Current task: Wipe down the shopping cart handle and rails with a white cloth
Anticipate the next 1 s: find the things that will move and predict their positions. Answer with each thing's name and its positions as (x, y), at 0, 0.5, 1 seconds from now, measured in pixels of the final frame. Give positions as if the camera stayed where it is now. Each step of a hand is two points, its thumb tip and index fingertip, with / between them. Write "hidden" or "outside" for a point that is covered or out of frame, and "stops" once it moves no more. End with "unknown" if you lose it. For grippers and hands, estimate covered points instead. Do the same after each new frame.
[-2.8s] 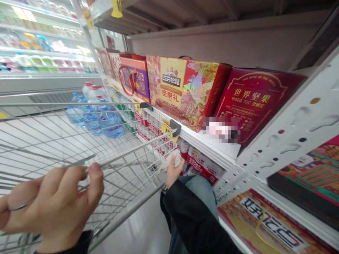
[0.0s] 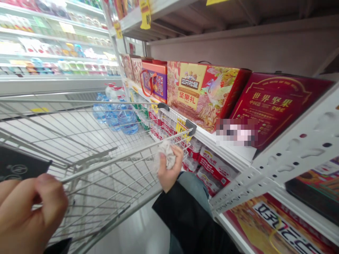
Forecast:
crumpled white cloth: (166, 155) (161, 156) (152, 164)
right hand: (162, 157)/(169, 151) (159, 157)/(166, 150) (148, 165)/(154, 156)

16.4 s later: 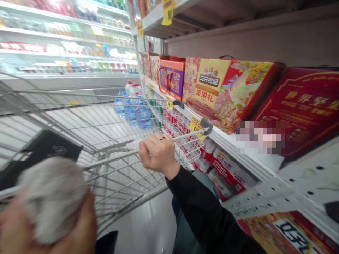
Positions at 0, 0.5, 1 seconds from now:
crumpled white cloth: hidden (26, 206) outside
right hand: (139, 145)/(148, 152) (144, 145)/(150, 156) (147, 146)/(152, 157)

